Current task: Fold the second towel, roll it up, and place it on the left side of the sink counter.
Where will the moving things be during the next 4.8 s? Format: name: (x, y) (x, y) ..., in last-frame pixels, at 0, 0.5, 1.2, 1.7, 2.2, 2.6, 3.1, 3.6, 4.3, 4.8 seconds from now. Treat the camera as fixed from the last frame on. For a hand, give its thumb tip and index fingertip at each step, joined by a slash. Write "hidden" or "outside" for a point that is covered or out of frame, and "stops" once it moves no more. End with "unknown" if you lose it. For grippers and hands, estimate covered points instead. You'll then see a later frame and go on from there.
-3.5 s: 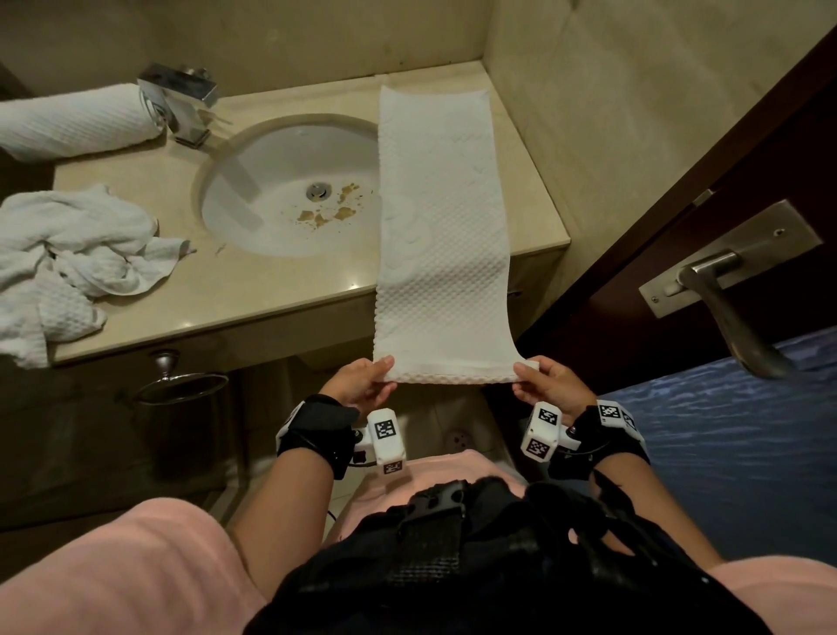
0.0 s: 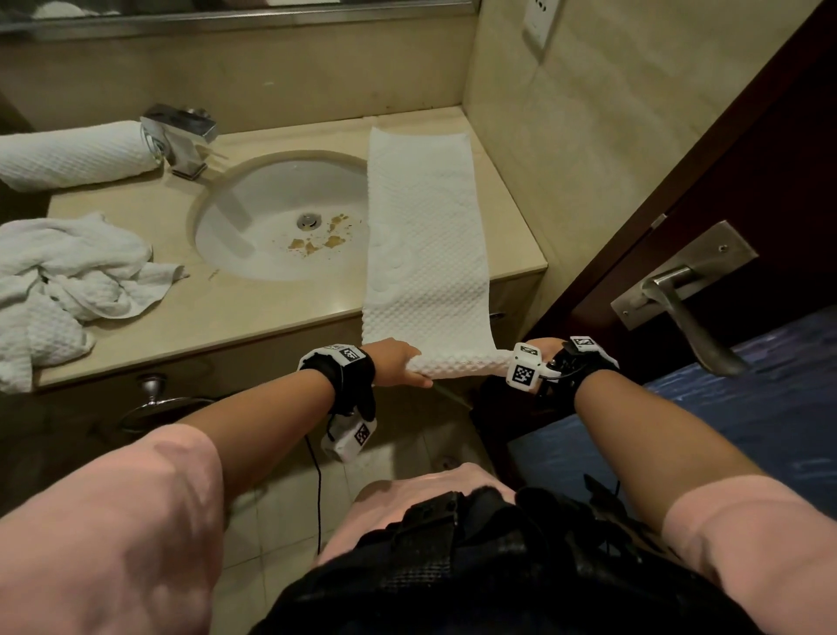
left hand: (432, 382)/(417, 363) (432, 383)/(433, 353) (436, 377)/(425, 355) (433, 365)/(417, 366) (419, 356)/(427, 337) (420, 348)/(421, 343) (421, 355)/(426, 347) (413, 360)/(425, 347) (432, 371)/(427, 343) (429, 336)/(433, 330)

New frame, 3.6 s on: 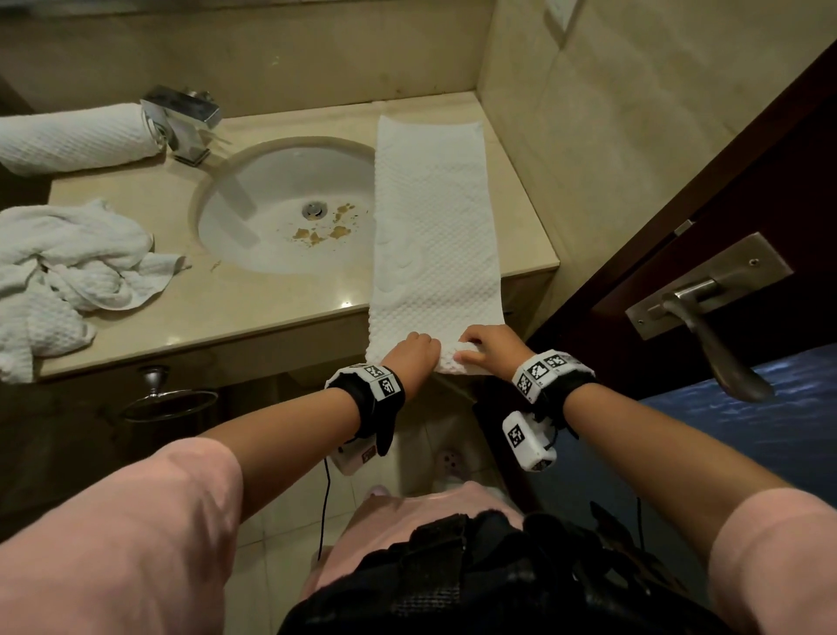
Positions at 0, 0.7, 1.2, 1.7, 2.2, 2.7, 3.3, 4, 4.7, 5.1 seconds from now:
left hand: (417, 361)/(429, 348) (435, 373)/(431, 343) (433, 337)/(438, 330) (437, 344)/(430, 326) (425, 326)/(432, 320) (430, 341)/(434, 322) (426, 321)/(435, 310) (412, 344)/(422, 327) (428, 328)/(426, 301) (437, 329)/(418, 293)
right hand: (455, 356)/(463, 345) (460, 356)/(457, 341) (462, 357)/(464, 340) (472, 329)/(466, 322) (465, 346)/(463, 325) (460, 338)/(463, 321) (456, 354)/(458, 311) (461, 326)/(462, 314) (465, 306)/(459, 298) (455, 313)/(454, 301)

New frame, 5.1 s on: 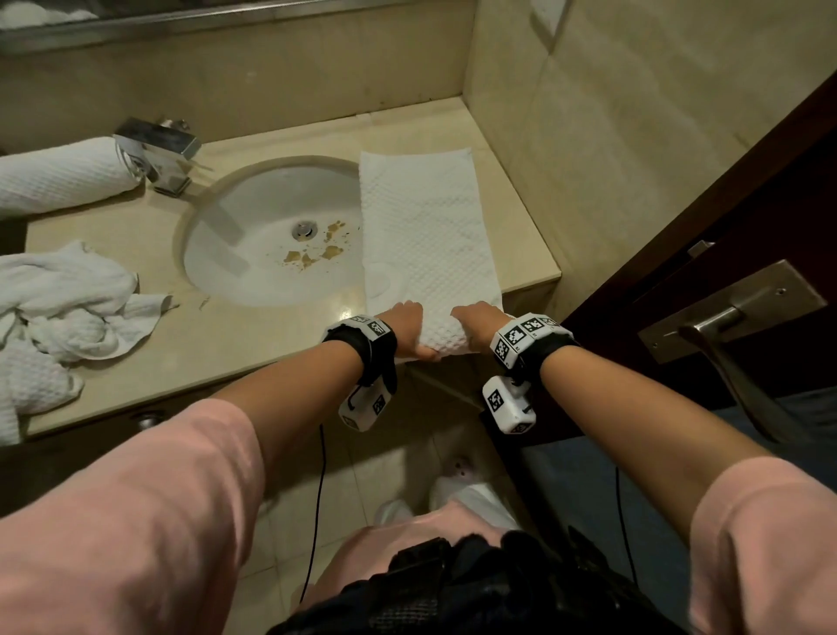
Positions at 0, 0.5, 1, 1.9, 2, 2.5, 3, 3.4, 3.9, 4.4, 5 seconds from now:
white textured towel: (428, 259) (430, 263) (432, 256) (430, 251) (428, 253) (428, 253) (426, 248) (426, 245) (426, 240) (428, 240) (434, 243)
left hand: (439, 357)/(417, 318) (447, 359)/(414, 319) (439, 360)/(422, 307) (434, 332)/(431, 308) (433, 333)/(436, 304) (429, 322)/(428, 302) (434, 324)/(425, 294) (416, 307)/(418, 285) (425, 301)/(414, 281) (412, 314)/(415, 288) (427, 300)/(423, 276)
right hand: (457, 337)/(455, 324) (455, 340)/(444, 317) (475, 321)/(474, 319) (467, 316)/(460, 304) (467, 314)/(462, 306) (464, 315)/(458, 296) (460, 303)/(452, 288) (456, 308)/(449, 288) (461, 293)/(453, 282) (455, 284)/(453, 276) (453, 309)/(447, 271)

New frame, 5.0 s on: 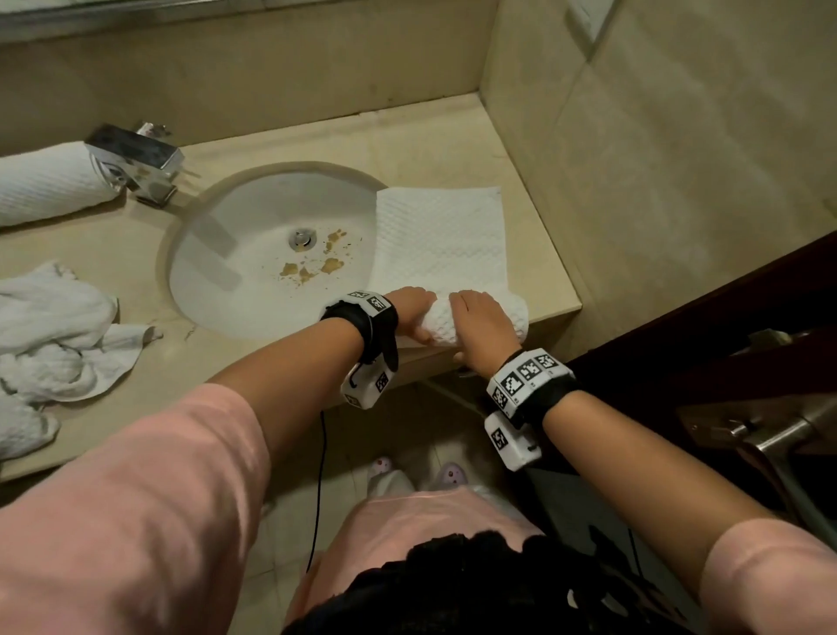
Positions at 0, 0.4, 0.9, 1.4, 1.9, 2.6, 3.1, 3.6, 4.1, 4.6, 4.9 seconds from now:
left hand: (434, 338)/(429, 308) (429, 340)/(431, 306) (426, 307)/(432, 293) (433, 322)/(435, 292) (420, 312)/(436, 270) (424, 303)/(432, 270) (425, 299)/(431, 273) (424, 316)/(433, 275) (426, 301)/(431, 274) (425, 302)/(441, 256) (421, 284)/(436, 267)
right hand: (462, 350)/(457, 306) (468, 321)/(464, 310) (460, 318)/(459, 305) (474, 316)/(459, 275) (470, 308)/(454, 275) (466, 300)/(459, 292) (460, 299)/(465, 286) (464, 288)/(462, 287) (461, 298)/(467, 277) (452, 295)/(453, 269) (452, 298)/(457, 268)

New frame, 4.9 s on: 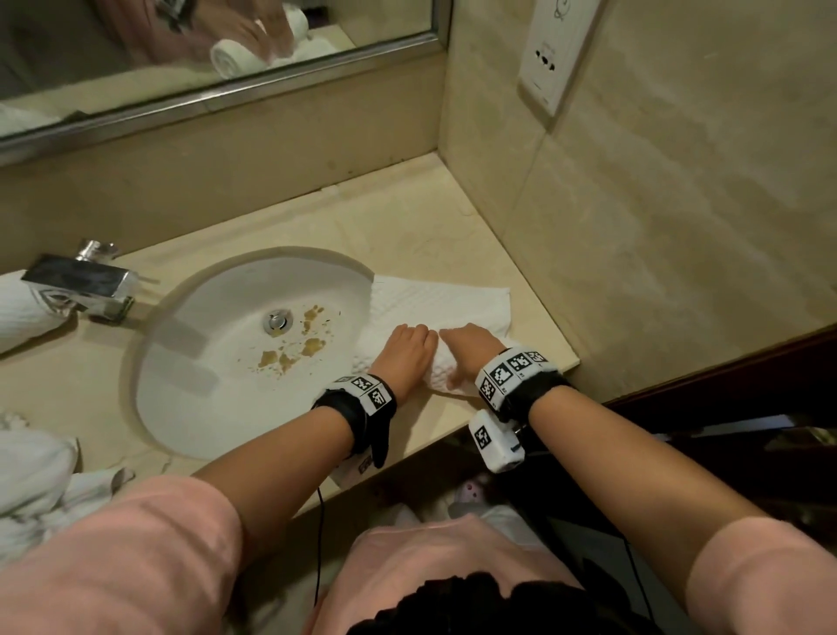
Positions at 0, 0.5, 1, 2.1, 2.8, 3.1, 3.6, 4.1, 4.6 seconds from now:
white textured towel: (438, 343) (440, 336) (441, 329) (442, 320) (437, 320) (439, 313) (443, 306) (440, 299) (441, 293)
left hand: (413, 369)/(425, 347) (427, 370)/(429, 328) (435, 356)/(428, 319) (434, 350)/(431, 297) (422, 339)/(424, 312) (430, 340)/(426, 297) (429, 320)/(438, 276) (428, 330)/(439, 271) (423, 294)/(433, 264)
right hand: (447, 379)/(447, 345) (452, 380)/(449, 329) (455, 342)/(451, 323) (471, 322)/(462, 309) (475, 323)/(468, 312) (477, 331)/(469, 280) (480, 327)/(469, 288) (465, 337)/(464, 266) (462, 317)/(458, 261)

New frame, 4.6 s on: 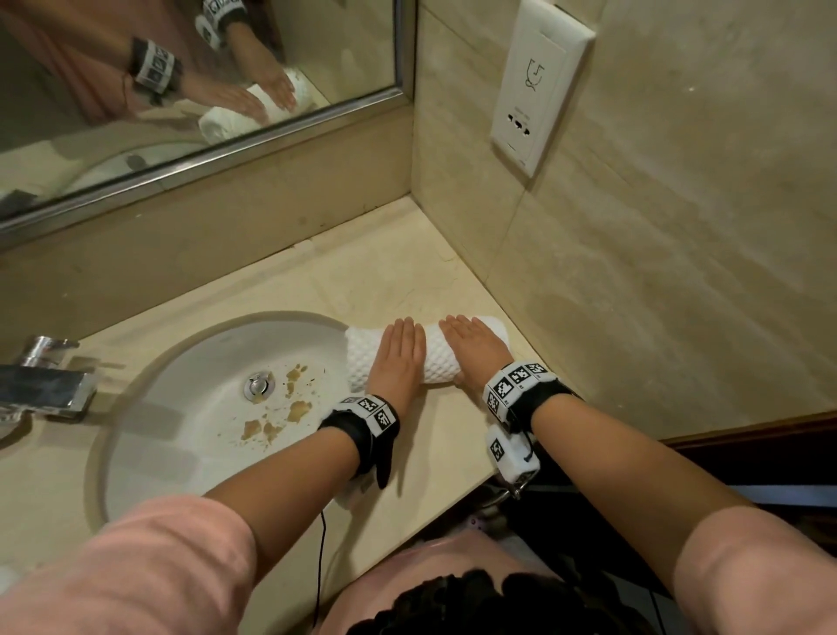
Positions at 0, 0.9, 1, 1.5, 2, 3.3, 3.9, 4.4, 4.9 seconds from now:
white textured towel: (430, 352) (425, 342) (424, 343) (425, 343) (426, 342) (427, 345) (426, 343) (409, 352) (183, 431)
left hand: (412, 358)/(420, 323) (397, 328)/(388, 308) (393, 330)/(351, 310) (403, 340)/(382, 350) (394, 337)/(379, 349) (397, 336)/(373, 348) (395, 333)/(373, 348) (376, 332)/(361, 354) (123, 439)/(135, 441)
right hand: (454, 374)/(444, 316) (452, 321)/(493, 335) (453, 321)/(490, 338) (456, 328)/(481, 346) (452, 329)/(483, 346) (452, 331)/(481, 351) (458, 338)/(476, 343) (435, 337)/(449, 351) (238, 405)/(250, 411)

